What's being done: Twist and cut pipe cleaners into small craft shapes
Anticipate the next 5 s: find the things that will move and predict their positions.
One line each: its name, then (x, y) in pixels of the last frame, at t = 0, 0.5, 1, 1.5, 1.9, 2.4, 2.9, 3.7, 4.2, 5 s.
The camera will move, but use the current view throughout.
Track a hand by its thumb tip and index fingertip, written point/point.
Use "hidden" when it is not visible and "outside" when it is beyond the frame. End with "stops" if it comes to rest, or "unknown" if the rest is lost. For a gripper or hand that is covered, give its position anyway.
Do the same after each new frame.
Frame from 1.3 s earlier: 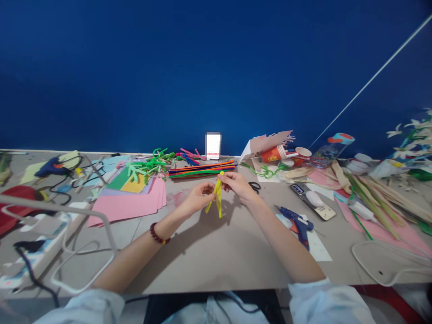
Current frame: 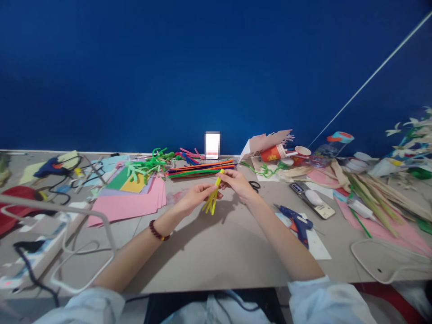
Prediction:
left hand: (218, 187)/(221, 192) (217, 190)/(218, 190) (217, 188)/(217, 193) (216, 187)/(219, 192) (217, 187)/(222, 194) (219, 189)/(221, 193) (220, 190)/(220, 195) (221, 191)/(222, 195) (219, 190)/(217, 199) (221, 191)/(218, 203)

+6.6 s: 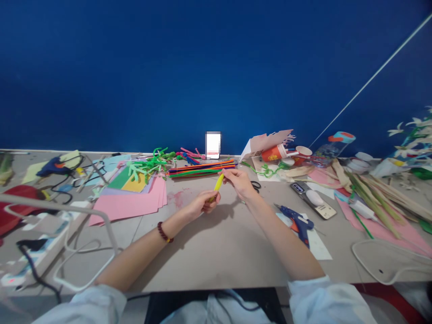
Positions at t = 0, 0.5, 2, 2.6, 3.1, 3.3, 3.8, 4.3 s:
left hand: (219, 192)/(216, 202) (220, 195)/(219, 201) (212, 190)/(217, 187) (213, 189)/(217, 189) (212, 189)/(216, 188) (214, 189)/(217, 189) (210, 188)/(213, 187) (217, 179)/(216, 180)
right hand: (222, 171)/(220, 174) (220, 173)/(218, 177) (216, 185)/(215, 187) (218, 185)/(214, 183) (214, 185)/(212, 183) (214, 185)/(212, 184) (226, 170)/(225, 170) (233, 162)/(232, 164)

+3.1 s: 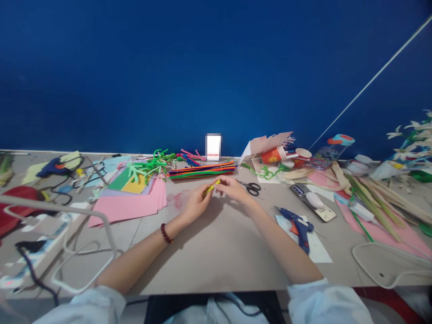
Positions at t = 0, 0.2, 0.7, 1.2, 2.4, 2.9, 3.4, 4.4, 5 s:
folded yellow pipe cleaner bunch: (213, 186) (213, 186) (212, 186) (219, 180) (222, 178) (220, 173) (213, 168) (216, 166) (212, 164)
long yellow pipe cleaner: hidden hidden hidden hidden (254, 159) (266, 191) (239, 198) (241, 188) (237, 190)
left hand: (212, 191)/(216, 190) (214, 191)/(217, 190) (210, 189)/(213, 189) (217, 181)/(216, 182) (217, 179)/(219, 180) (218, 175)/(219, 177) (213, 162)/(214, 173) (214, 167)/(213, 176) (210, 164)/(209, 172)
right hand: (214, 186)/(213, 185) (214, 186)/(213, 186) (226, 172)/(225, 172) (233, 163)/(232, 166) (281, 150)/(282, 151) (302, 130)/(301, 136) (224, 162)/(225, 170) (214, 168)/(219, 177) (212, 166)/(214, 166)

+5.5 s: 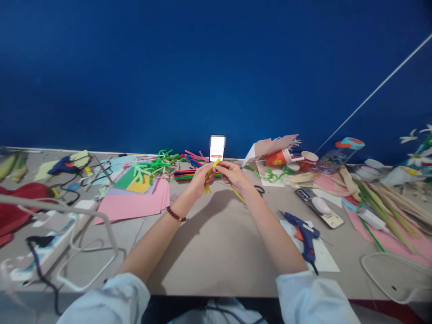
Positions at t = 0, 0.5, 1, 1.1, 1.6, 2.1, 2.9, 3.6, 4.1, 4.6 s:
folded yellow pipe cleaner bunch: (212, 171) (211, 170) (210, 170) (210, 170) (209, 172) (209, 172) (211, 166) (216, 164) stops
long yellow pipe cleaner: (238, 193) (238, 194) (237, 193) (236, 193) (235, 193) hidden hidden hidden (235, 199) (233, 201)

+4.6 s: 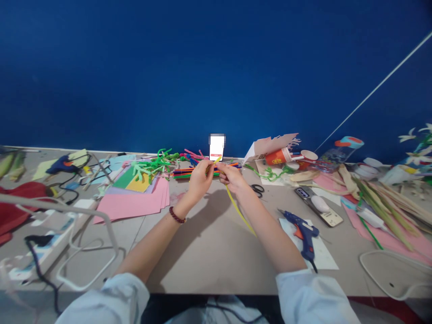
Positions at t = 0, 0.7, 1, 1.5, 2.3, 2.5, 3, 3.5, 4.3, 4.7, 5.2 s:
long yellow pipe cleaner: (233, 200) (234, 202) (236, 200) (241, 198) (245, 201) hidden hidden hidden hidden hidden (229, 204)
right hand: (214, 163)/(220, 167) (214, 163)/(218, 167) (215, 163)/(219, 167) (216, 165)/(219, 167) (216, 166)/(216, 165) stops

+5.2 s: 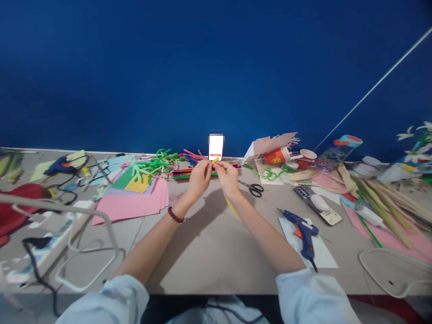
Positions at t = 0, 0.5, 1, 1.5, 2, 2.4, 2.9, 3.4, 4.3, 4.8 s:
folded yellow pipe cleaner bunch: (214, 162) (206, 175) (207, 172) (207, 175) (208, 174) (206, 174) (207, 176) (207, 174) stops
long yellow pipe cleaner: (229, 203) (225, 201) (221, 198) (223, 197) (226, 197) (226, 199) (230, 194) (236, 193) stops

